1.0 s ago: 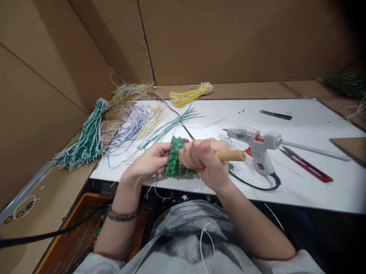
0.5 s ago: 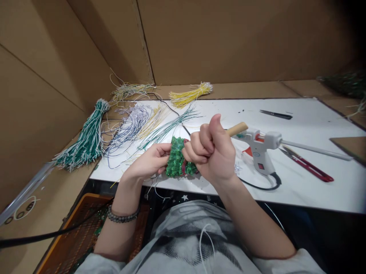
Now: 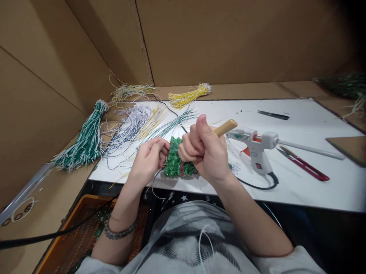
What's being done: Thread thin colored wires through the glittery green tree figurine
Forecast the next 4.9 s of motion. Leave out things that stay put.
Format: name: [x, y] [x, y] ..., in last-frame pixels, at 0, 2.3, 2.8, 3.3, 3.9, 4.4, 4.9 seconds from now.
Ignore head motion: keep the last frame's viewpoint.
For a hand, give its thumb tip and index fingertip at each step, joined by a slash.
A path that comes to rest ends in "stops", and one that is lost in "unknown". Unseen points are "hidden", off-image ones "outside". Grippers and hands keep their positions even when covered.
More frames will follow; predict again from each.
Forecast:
glittery green tree figurine: [183, 162] [189, 158] [189, 158] [192, 158] [182, 157] stops
wooden-handled awl: [224, 128] [325, 155] stops
red thread snips: [305, 164] [306, 163] outside [316, 149] [211, 143] [200, 142] [211, 156]
left hand: [167, 141]/[168, 150] [169, 141]/[164, 158] [162, 136]/[163, 140] [172, 139]/[177, 127] [171, 139]/[183, 137] [174, 140]/[186, 140] [173, 140]/[183, 139]
right hand: [207, 109]/[205, 151] [309, 163]/[313, 164] [355, 163]/[358, 160] unknown

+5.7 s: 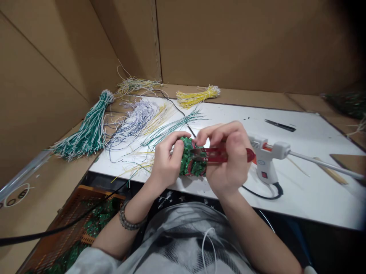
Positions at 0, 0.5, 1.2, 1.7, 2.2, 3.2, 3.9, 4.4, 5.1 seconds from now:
glittery green tree figurine: [192, 159] [194, 159] [188, 158] [189, 164] [186, 166] [189, 146] [193, 165] [191, 163] [192, 147]
red thread snips: [217, 155] [224, 158] [241, 148] [230, 143] [224, 159] [217, 178] [236, 141] [235, 147] [240, 152]
left hand: [182, 138]/[193, 137] [184, 140]/[194, 138] [182, 139]/[193, 140] [182, 140]/[193, 146] [183, 139]/[196, 142] [184, 141]/[195, 141] [185, 142]/[196, 144] [184, 140]/[195, 141] [186, 140]/[196, 140]
right hand: [233, 128]/[215, 148] [269, 121]/[223, 162] [250, 117]/[217, 158] [238, 108]/[228, 157] [235, 121]/[226, 170] [235, 159]/[216, 183] [288, 106]/[233, 156] [278, 111]/[232, 158] [226, 175]/[230, 194]

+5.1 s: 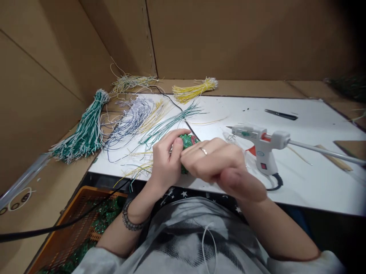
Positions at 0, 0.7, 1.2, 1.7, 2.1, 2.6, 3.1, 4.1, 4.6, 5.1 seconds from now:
glittery green tree figurine: [188, 142] [189, 156] [189, 161] [189, 167] [188, 156] [189, 155] [187, 159] [190, 155] stops
red thread snips: [234, 145] [237, 150] [235, 152] [233, 153] [232, 154] [237, 152] [221, 156] [249, 161] [251, 162] [246, 146]
right hand: [217, 169]/[225, 189] [268, 96]/[237, 167] [183, 129]/[199, 167] [201, 113]/[205, 166] [241, 117]/[227, 169] [270, 108]/[234, 165] [214, 125]/[216, 170] [264, 135]/[236, 169] [312, 123]/[239, 169] [277, 111]/[239, 155]

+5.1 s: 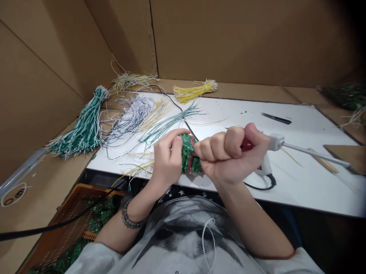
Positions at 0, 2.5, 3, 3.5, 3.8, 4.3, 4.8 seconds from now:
glittery green tree figurine: [190, 155] [209, 142] [203, 118] [203, 111] [203, 113] [204, 113] [205, 116]
red thread snips: [245, 145] [334, 148] [343, 159] stops
white hot glue gun: [271, 145] [280, 142] [293, 144] stops
thin yellow and white wire: hidden hidden hidden [239, 148] [209, 137] [211, 139] [209, 143]
left hand: [179, 135]/[193, 135] [194, 134]/[197, 138] [180, 130]/[186, 124] [174, 129]/[177, 111] [178, 133]/[176, 116] [179, 136]/[179, 118] [181, 138]/[179, 117]
right hand: [276, 112]/[238, 154] [310, 137]/[303, 136] unknown

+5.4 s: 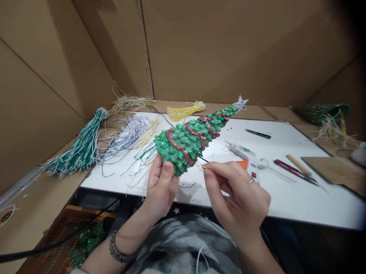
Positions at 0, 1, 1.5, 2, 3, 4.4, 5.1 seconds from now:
thin yellow and white wire: [198, 166] [203, 159] [193, 160] [189, 163] [189, 165] [191, 174] [192, 175]
left hand: [169, 158]/[168, 138] [172, 160]/[172, 137] [170, 159]/[172, 138] [170, 158]/[175, 146] [178, 169]/[181, 149] [181, 180]/[178, 157] [178, 183]/[178, 157]
right hand: [207, 170]/[202, 171] [206, 162]/[203, 169] [200, 162]/[197, 163] [195, 172]/[191, 164] [197, 172]/[193, 165] [196, 176]/[196, 175] [197, 177]/[196, 177]

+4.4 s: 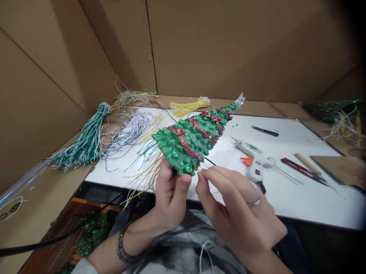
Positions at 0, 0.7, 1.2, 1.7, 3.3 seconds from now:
glittery green tree figurine: [193, 137] [198, 138] [199, 139] [200, 139] [212, 143]
thin yellow and white wire: [197, 171] [199, 172] [200, 173] [208, 177] [257, 200]
left hand: [186, 177]/[184, 153] [184, 180]/[183, 153] [186, 183]/[185, 157] [184, 181]/[188, 158] [176, 152]/[184, 141]
right hand: [203, 174]/[202, 172] [204, 174]/[203, 174] [204, 175]/[204, 173] [208, 181]/[202, 176] [228, 196]/[242, 188]

